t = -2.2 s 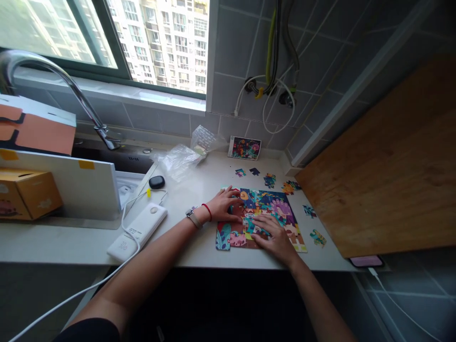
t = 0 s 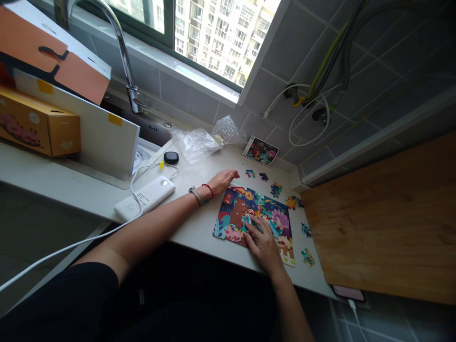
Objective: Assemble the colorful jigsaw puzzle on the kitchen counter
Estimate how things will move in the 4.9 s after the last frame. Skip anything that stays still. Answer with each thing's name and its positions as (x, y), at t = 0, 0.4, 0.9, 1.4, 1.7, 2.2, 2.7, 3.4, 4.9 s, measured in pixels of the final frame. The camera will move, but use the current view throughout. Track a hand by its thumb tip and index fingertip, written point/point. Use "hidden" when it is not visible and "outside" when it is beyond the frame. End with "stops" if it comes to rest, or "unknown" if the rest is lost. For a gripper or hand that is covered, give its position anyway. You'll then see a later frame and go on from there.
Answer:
partly assembled colorful jigsaw puzzle: (255, 223) (254, 223) (253, 221) (253, 221) (257, 221) (259, 222) (264, 219) stops
left hand: (236, 169)/(239, 179) (240, 178)/(240, 185) (243, 207)/(245, 197) (243, 208)/(245, 198) (244, 205)/(246, 197) (246, 201)/(252, 200) (244, 199)/(253, 196) (244, 201)/(253, 197) (246, 206)/(255, 199)
right hand: (246, 233)/(243, 223) (246, 232)/(245, 221) (281, 225)/(278, 216) (285, 226)/(284, 219) (275, 208)/(271, 200) (261, 202)/(257, 193) (262, 199)/(259, 192) (258, 207)/(254, 196) (254, 207)/(256, 199)

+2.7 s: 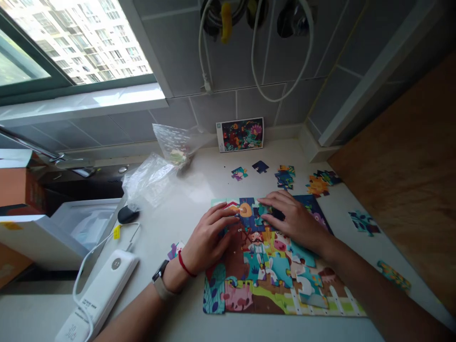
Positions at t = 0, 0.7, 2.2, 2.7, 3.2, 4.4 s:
left hand: (231, 230)/(242, 220) (233, 232)/(244, 220) (238, 238)/(246, 224) (235, 233)/(245, 222) (234, 233)/(246, 224) (228, 229)/(241, 221)
right hand: (263, 212)/(254, 201) (260, 227)/(248, 213) (254, 231)/(253, 216) (259, 233)/(246, 224) (260, 238)/(249, 225) (265, 213)/(258, 207)

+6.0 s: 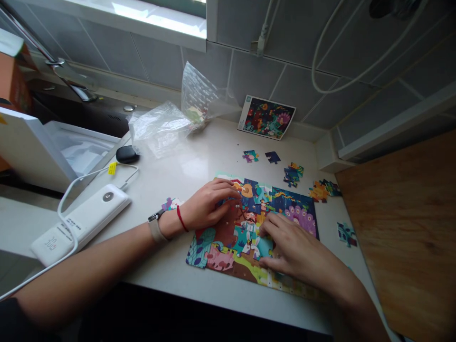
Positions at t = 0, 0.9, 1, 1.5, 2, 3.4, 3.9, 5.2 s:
left hand: (230, 202)/(245, 202) (235, 248)/(252, 212) (235, 248)/(252, 213) (237, 261)/(252, 242) (235, 262)/(252, 245) (240, 226)/(244, 221) (240, 226)/(245, 222) (236, 249)/(248, 229)
right hand: (264, 259)/(267, 244) (256, 245)/(258, 236) (256, 238)/(259, 234) (256, 238)/(263, 235) (290, 241)/(289, 229) (289, 259)/(283, 243) (286, 260)/(277, 249) (282, 298)/(279, 280)

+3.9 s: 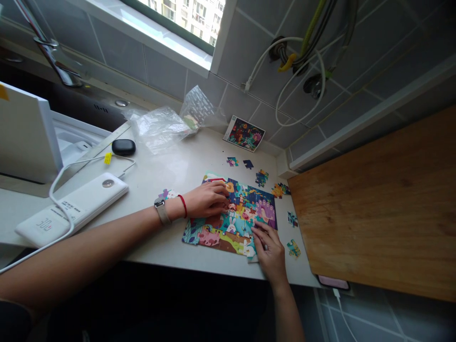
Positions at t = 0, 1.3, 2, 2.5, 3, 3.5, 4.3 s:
left hand: (227, 210)/(230, 208) (221, 230)/(231, 214) (221, 229)/(230, 214) (221, 230)/(230, 213) (222, 229)/(230, 214) (224, 228)/(231, 213) (222, 182)/(226, 184)
right hand: (256, 235)/(250, 228) (253, 261)/(252, 248) (251, 258)/(251, 249) (251, 255)/(246, 248) (250, 257)/(246, 249) (251, 255)/(250, 242) (252, 254)/(249, 244)

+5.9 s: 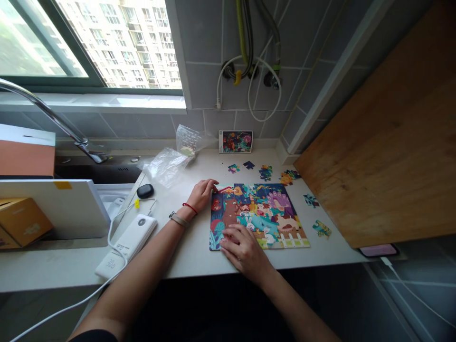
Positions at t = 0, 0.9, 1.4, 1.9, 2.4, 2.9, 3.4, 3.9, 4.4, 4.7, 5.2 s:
left hand: (213, 181)/(218, 186) (220, 187)/(220, 186) (219, 187)/(219, 187) (216, 186)/(216, 183) (218, 188)/(216, 183) (221, 190)/(218, 186) (200, 189)/(202, 186) (188, 218)/(194, 200) (191, 216)/(194, 206) (192, 216)/(195, 196) (191, 223)/(193, 200)
right hand: (223, 247)/(220, 246) (279, 260)/(271, 253) (297, 240)/(289, 233) (330, 216)/(321, 214) (356, 219)/(339, 205) (350, 214)/(329, 202) (339, 210)/(318, 208) (329, 209)/(315, 211) (320, 210)/(314, 210) (319, 210)/(314, 211) (316, 212)/(310, 212)

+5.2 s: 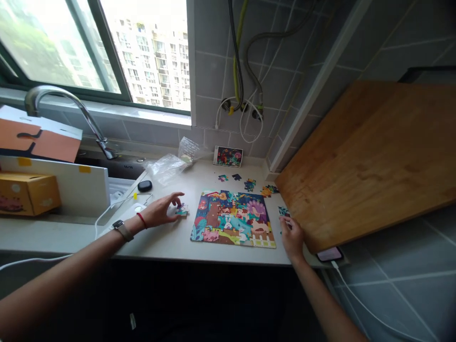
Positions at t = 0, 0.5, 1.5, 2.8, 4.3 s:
purple, white and teal puzzle piece: (179, 211) (226, 230) (226, 233) (228, 232) (223, 232)
left hand: (180, 215)/(184, 197) (222, 241)/(231, 220) (232, 242)/(233, 227) (219, 237)/(226, 226) (207, 218)/(210, 211)
right hand: (282, 218)/(279, 219) (278, 219)/(275, 221) (252, 243)/(246, 240) (252, 244)/(246, 239) (257, 217)/(256, 210)

